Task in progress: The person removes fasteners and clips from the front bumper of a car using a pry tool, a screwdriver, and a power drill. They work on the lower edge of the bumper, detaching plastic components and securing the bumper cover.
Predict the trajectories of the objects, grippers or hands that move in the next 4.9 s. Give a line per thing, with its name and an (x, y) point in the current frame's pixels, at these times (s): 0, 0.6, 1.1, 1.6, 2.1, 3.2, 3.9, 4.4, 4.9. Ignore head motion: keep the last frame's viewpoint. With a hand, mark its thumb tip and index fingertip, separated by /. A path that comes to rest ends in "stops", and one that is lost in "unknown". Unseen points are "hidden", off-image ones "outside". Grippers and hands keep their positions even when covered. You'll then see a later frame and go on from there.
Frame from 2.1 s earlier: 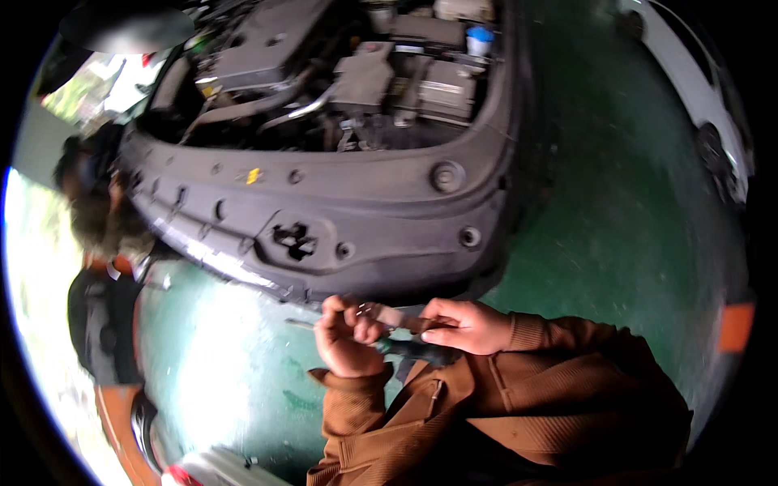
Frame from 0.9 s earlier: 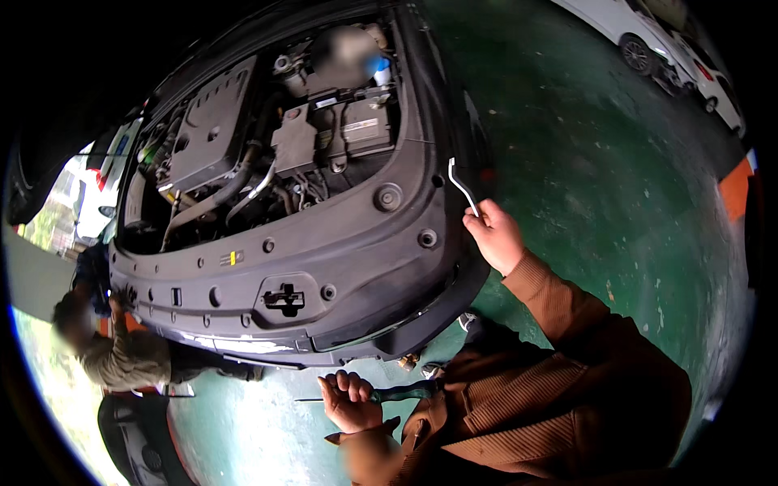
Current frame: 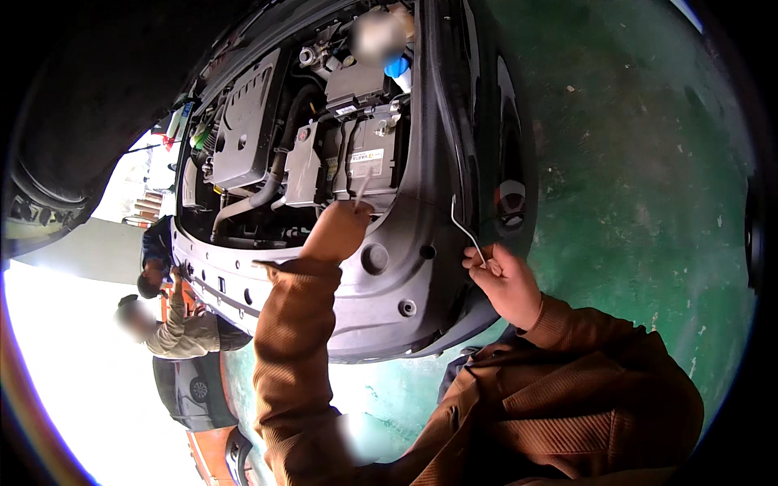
green-handled screwdriver: (357, 200) (377, 197) (336, 212) (315, 234) (380, 398) (429, 366) (412, 354) (420, 349) (411, 354)
forked metal pry tool: (477, 247) (465, 171) (357, 75) (451, 207) (442, 197) (512, 342) (510, 356) (499, 369) (486, 376)
gray plastic radiator cover panel: (258, 282) (275, 273) (272, 279) (317, 295) (335, 275) (307, 322) (307, 323) (314, 311) (313, 302)
left hand: (363, 220)/(367, 217) (384, 210)/(386, 216) (352, 210)/(364, 200) (331, 214)/(344, 209) (373, 385)/(381, 379) (422, 353)/(416, 331) (420, 335)/(420, 326) (414, 330)/(422, 329) (411, 335)/(419, 326)
right hand: (472, 267)/(473, 259) (460, 173)/(452, 195) (346, 55)/(340, 119) (428, 236)/(427, 219) (413, 228)/(421, 211) (477, 316)/(476, 314) (469, 317)/(471, 324) (464, 325)/(465, 330) (452, 340)/(463, 340)

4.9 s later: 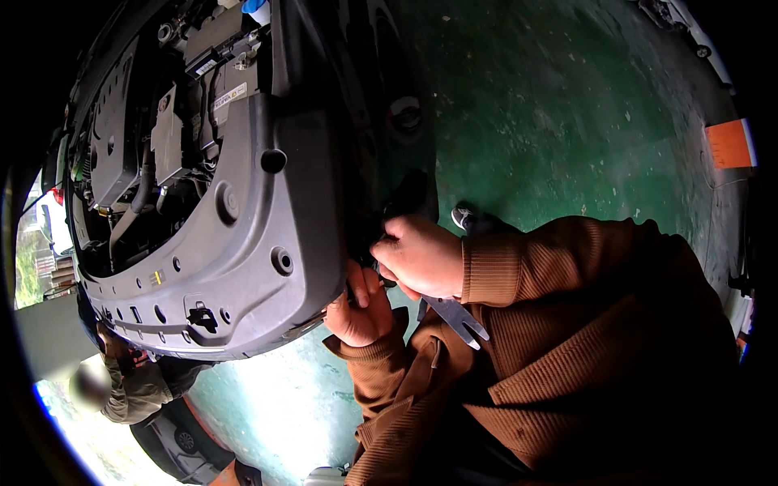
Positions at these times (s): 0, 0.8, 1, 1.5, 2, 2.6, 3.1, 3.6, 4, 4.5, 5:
green-handled screwdriver: (340, 309) (351, 296) (362, 299) (366, 285) (365, 278) (363, 277) (359, 276) (363, 263) (366, 276) (383, 250) (402, 239)
forked metal pry tool: (440, 304) (462, 233) (468, 248) (448, 262) (454, 264) (460, 255) (448, 242) (403, 227) (422, 230) (447, 174) (446, 248)
gray plastic radiator cover panel: (204, 286) (209, 289) (204, 307) (201, 293) (198, 295) (200, 295) (197, 290) (197, 292) (197, 295) (200, 286) (190, 268)
left hand: (331, 286)/(337, 271) (343, 283)/(341, 276) (349, 292)/(344, 286) (353, 259)/(355, 244) (351, 247)/(334, 231) (346, 242)/(353, 234) (348, 242)/(354, 235) (348, 229)/(353, 223) (340, 242)/(340, 235) (344, 235)/(348, 228) (360, 228)/(361, 224)
right hand: (382, 276)/(395, 272) (388, 230)/(414, 230) (389, 239)/(408, 239) (400, 260)/(400, 247) (379, 257)/(385, 248) (383, 243)/(396, 240) (377, 232)/(396, 238) (383, 241)/(363, 230) (398, 245)/(404, 239) (380, 176)/(397, 176) (435, 249)/(402, 230)

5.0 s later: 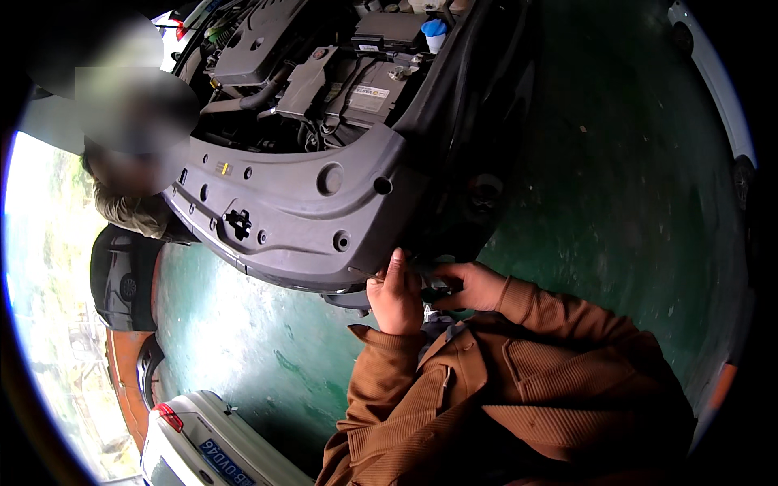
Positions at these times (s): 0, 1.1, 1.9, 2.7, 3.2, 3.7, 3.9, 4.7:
green-handled screwdriver: (419, 283) (386, 358) (375, 336) (277, 306) (233, 283) (205, 266) (184, 263) (195, 225)
forked metal pry tool: (444, 311) hidden (379, 331) (295, 298) (264, 282) hidden hidden hidden
small black plastic clips: hidden (352, 351) (321, 384) (246, 363) (192, 339) (168, 315) (162, 301) hidden
left hand: (399, 255)/(401, 253) (328, 346)/(343, 341) (311, 378)/(313, 372) (240, 359)/(241, 354) (189, 339)/(190, 335) (166, 311)/(168, 311) (160, 298)/(162, 298) (158, 236)/(157, 241)
right hand: (435, 306)/(425, 276) (412, 363)/(407, 349) (385, 348)/(390, 344) (280, 312)/(288, 309) (263, 293)/(273, 290) (205, 271)/(210, 269) (184, 267)/(189, 265) (193, 231)/(193, 233)

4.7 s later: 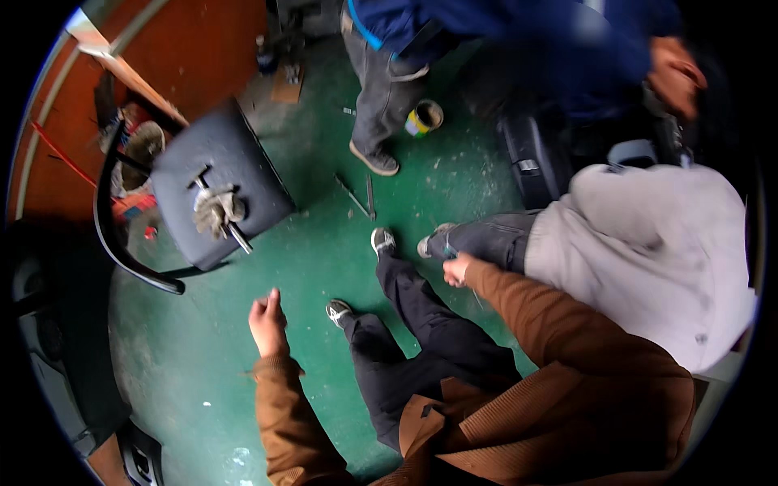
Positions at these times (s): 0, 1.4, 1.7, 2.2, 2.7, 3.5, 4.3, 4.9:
green-handled screwdriver: (450, 253) (431, 213) (410, 279) (410, 314) (414, 294) (441, 387) (421, 437) (534, 406)
open green and yellow can: (424, 118) (412, 204) (405, 268) (420, 308) (425, 289) (416, 291) stops
left hand: (274, 291)/(275, 308) (289, 210)/(282, 218) (390, 266)/(389, 265) (410, 320)/(409, 317) (356, 392)/(354, 389) (324, 374)/(318, 371) (383, 322)/(384, 314) (550, 408)/(540, 402)
right hand: (445, 267)/(448, 272) (422, 228)/(426, 223) (405, 296)/(409, 286) (410, 334)/(416, 324) (407, 307)/(412, 303) (436, 396)/(436, 398) (408, 442)/(408, 442) (529, 414)/(526, 411)

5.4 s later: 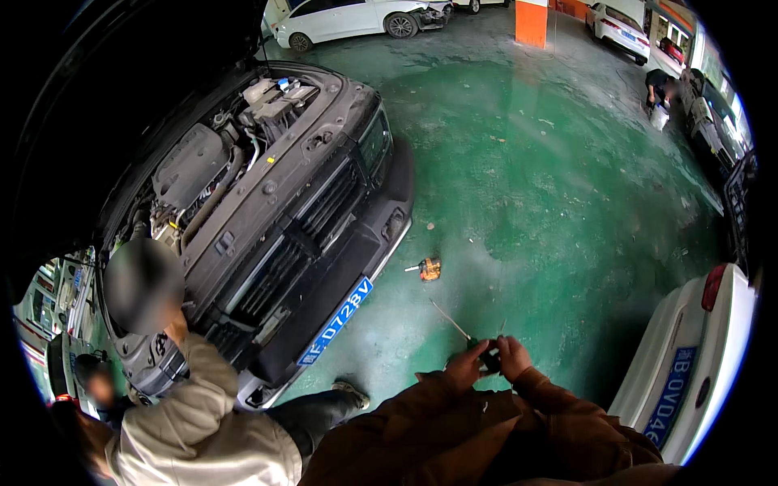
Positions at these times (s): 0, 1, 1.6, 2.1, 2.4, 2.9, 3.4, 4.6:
green-handled screwdriver: (472, 341) (284, 152) hidden hidden hidden (288, 155) stops
forked metal pry tool: (501, 334) hidden hidden hidden hidden (285, 148) stops
yellow cordless impact drill: (429, 270) (429, 270) (427, 271) (443, 276) (475, 226) (451, 59) (428, 70) (401, 74)
left hand: (481, 341)/(496, 343) (278, 179)/(265, 175) (246, 179)/(235, 168) (254, 164)/(242, 154) (244, 213)/(229, 207) (259, 172)/(244, 181) (381, 64)/(368, 59) (388, 76)/(383, 75)
right hand: (499, 341)/(495, 348) (502, 253)/(502, 252) (440, 271)/(438, 266) (439, 267)/(440, 270) (476, 224)/(476, 222) (464, 50)/(461, 46) (423, 64)/(415, 65) (404, 70)/(391, 71)

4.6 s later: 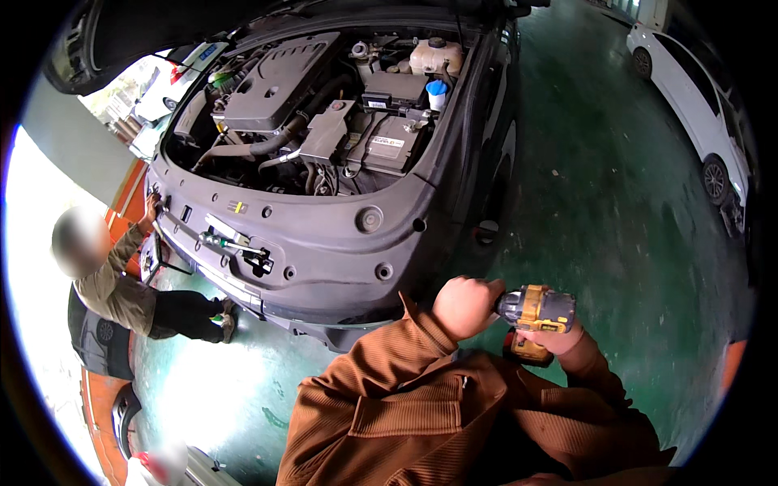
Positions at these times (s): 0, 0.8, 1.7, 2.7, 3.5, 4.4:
gray plastic radiator cover panel: (274, 231) (270, 242) (267, 225) (262, 224) (260, 222) (277, 231)
yellow cordless impact drill: (535, 320) (558, 222) (519, 182) (467, 188) (472, 189) (505, 191)
left hand: (493, 309)/(495, 295) (440, 203)/(406, 161) (410, 170)/(384, 166) (395, 137)/(369, 141) (400, 136)/(374, 142) (422, 174)/(405, 162)
right hand: (520, 339)/(519, 306) (545, 263)/(528, 236) (501, 233)/(483, 212) (475, 222)/(465, 214) (482, 222)/(469, 212) (498, 225)/(487, 215)

